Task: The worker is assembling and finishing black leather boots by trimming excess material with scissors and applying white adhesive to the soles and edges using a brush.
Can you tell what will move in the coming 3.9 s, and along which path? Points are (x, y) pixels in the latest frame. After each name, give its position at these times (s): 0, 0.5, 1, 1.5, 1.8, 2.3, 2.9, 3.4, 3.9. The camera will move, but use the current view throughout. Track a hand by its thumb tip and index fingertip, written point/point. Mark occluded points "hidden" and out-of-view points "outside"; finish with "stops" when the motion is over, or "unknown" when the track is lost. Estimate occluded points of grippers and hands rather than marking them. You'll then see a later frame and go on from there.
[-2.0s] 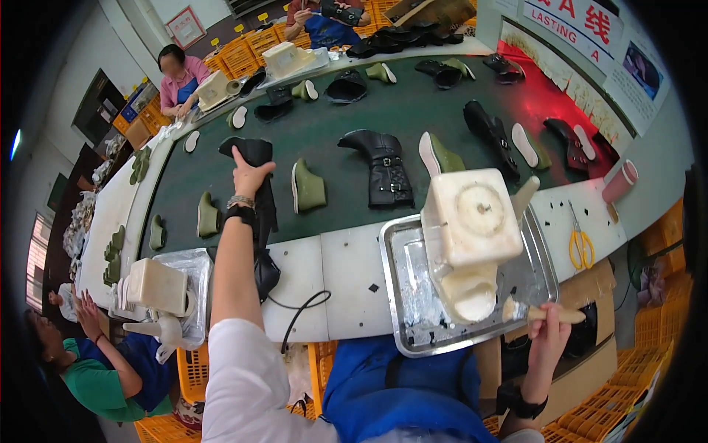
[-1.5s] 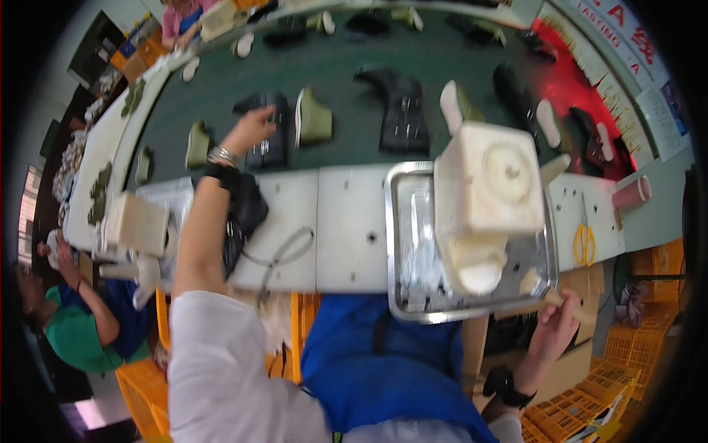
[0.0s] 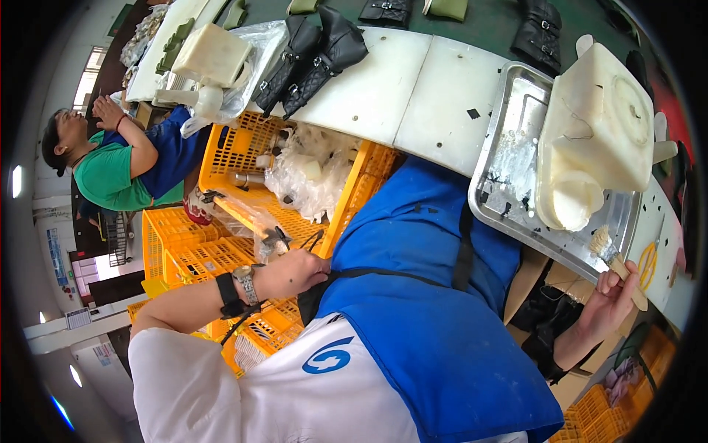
black buckled boot upper: (288, 64) (288, 64) (301, 38) (281, 24) (314, 7) (514, 114) (504, 155) (505, 190) (485, 177)
wooden-handled glue brush: (619, 267) (619, 269) (613, 278) (612, 262) (626, 253) (615, 236) (599, 233) (629, 232) (614, 239)
left hand: (322, 278)/(325, 271) (303, 59)/(283, 12) (322, 61)/(291, 36) (314, 48)/(281, 20) (363, 71)/(338, 9) (414, 130)/(453, 110) (382, 133)/(452, 154) (435, 185)/(492, 171) (379, 208)/(462, 163)
right hand: (635, 280)/(627, 260) (635, 281)/(629, 263) (626, 285)/(620, 270) (622, 269)/(618, 258) (633, 256)/(630, 238) (616, 223)/(609, 222) (594, 224)/(590, 230) (628, 219)/(619, 206) (604, 221)/(602, 217)

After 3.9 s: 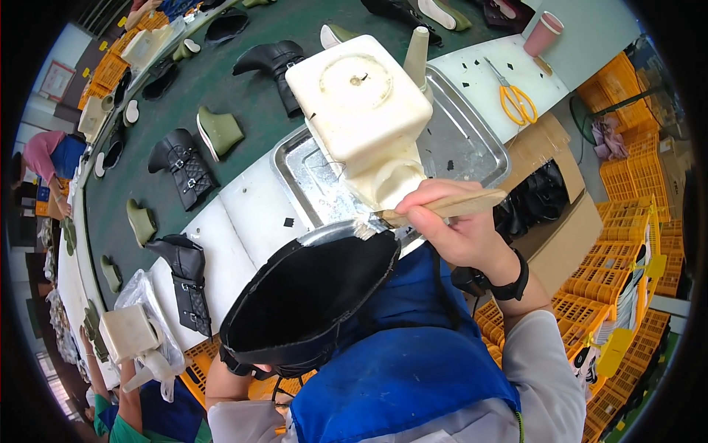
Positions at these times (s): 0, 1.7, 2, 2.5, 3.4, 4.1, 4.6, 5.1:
black buckled boot upper: (308, 301) (290, 267) (282, 265) (244, 258) (245, 263) (183, 300) (204, 334) (177, 386)
wooden-handled glue brush: (429, 210) (360, 168) (362, 181) (347, 224) (344, 240) (363, 219) (385, 206) (364, 203)
left hand: (289, 369)/(304, 282) (302, 298)/(266, 255) (304, 299)/(265, 255) (283, 282)/(241, 246) (280, 284)/(245, 252) (203, 304)/(202, 233) (228, 324)/(219, 254) (202, 356)/(180, 282)
right hand: (405, 216)/(402, 214) (338, 177)/(349, 182) (338, 183)/(341, 182) (327, 232)/(333, 232) (325, 253)/(327, 246) (360, 223)/(359, 215) (374, 207)/(372, 201) (355, 213)/(361, 208)

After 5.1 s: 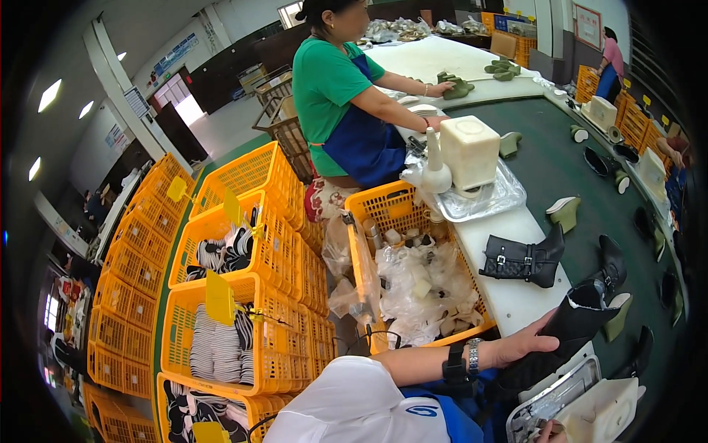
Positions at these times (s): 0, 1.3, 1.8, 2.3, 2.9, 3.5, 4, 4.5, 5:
black buckled boot upper: (564, 330) (611, 419) hidden hidden (506, 363) (513, 408) (518, 407) (514, 405) (527, 396)
wooden-handled glue brush: (550, 426) outside outside outside outside outside (581, 436) outside outside
right hand: (548, 422)/(544, 422) outside outside outside outside outside/(592, 442) (587, 423)/(586, 425) (582, 434)/(581, 436) outside

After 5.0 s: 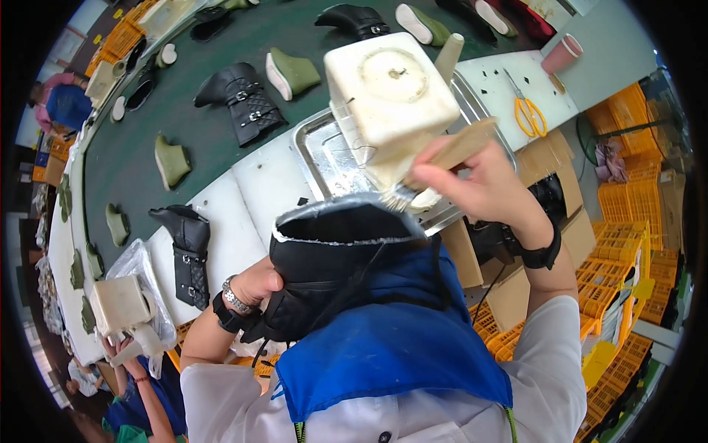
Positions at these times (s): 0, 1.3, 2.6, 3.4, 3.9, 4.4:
black buckled boot upper: (326, 266) (149, 148) (169, 175) stops
wooden-handled glue brush: (440, 163) (488, 163) (435, 177) (431, 164) stops
left hand: (274, 286)/(325, 248) (174, 187)/(114, 166) (189, 232)/(184, 192) (378, 315)/(375, 269) (354, 305)/(371, 273) (347, 300)/(363, 267)
right hand: (418, 181)/(417, 177) (474, 157)/(468, 150) (436, 184)/(440, 176) (459, 328)/(446, 331) (539, 283)/(529, 278) (676, 181)/(667, 175)

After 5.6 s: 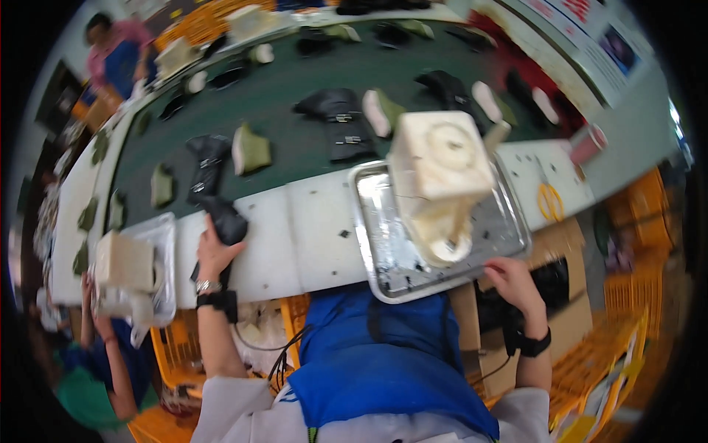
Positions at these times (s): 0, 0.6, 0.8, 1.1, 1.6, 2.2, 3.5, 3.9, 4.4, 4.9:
black buckled boot upper: (225, 227) (266, 266) stops
bunch of metal keys: hidden hidden hidden hidden hidden hidden (469, 381) (454, 347) (449, 359) (456, 325)
left hand: (240, 247)/(205, 215) (380, 325)/(407, 289) (445, 367)/(489, 357) (409, 376)/(443, 371) (428, 370)/(440, 341) (407, 377)/(431, 365) (410, 379)/(430, 367) (412, 385)/(429, 371) (411, 381)/(429, 370) (431, 368)/(456, 359)
right hand: (488, 272)/(488, 267) (454, 360)/(450, 360) (455, 379)/(456, 380) (456, 387)/(449, 381) (450, 378)/(446, 374) (434, 414)/(431, 409) (464, 389)/(472, 380) (445, 368)/(447, 364) (460, 366)/(460, 362) (452, 340)/(442, 339)

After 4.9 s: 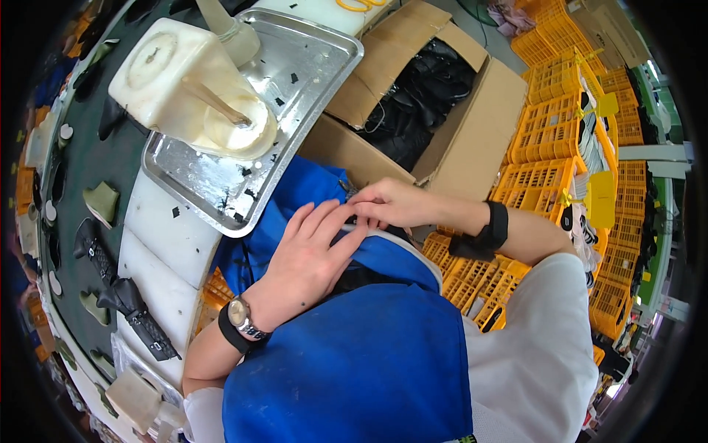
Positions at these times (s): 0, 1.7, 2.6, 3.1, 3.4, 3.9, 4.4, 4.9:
black buckled boot upper: (137, 316) (93, 282) (113, 253) (169, 224) (168, 234) (127, 237) (142, 242) (124, 230)
wooden-handled glue brush: (218, 103) (218, 103) (258, 81) (198, 72) (172, 139) (184, 131) (155, 108) (159, 106)
left hand: (346, 261)/(361, 232) (133, 288)/(104, 286) (153, 325)/(150, 260) (183, 286)/(211, 231) (187, 273)/(206, 239) (183, 314)/(171, 238) (194, 293)/(176, 240) (199, 310)/(162, 246)
right hand: (355, 208)/(349, 213) (303, 93)/(298, 78) (252, 81)/(264, 77) (211, 63)/(205, 79) (188, 159)/(172, 146) (193, 152)/(186, 142) (161, 134)/(162, 128) (162, 121)/(172, 114)

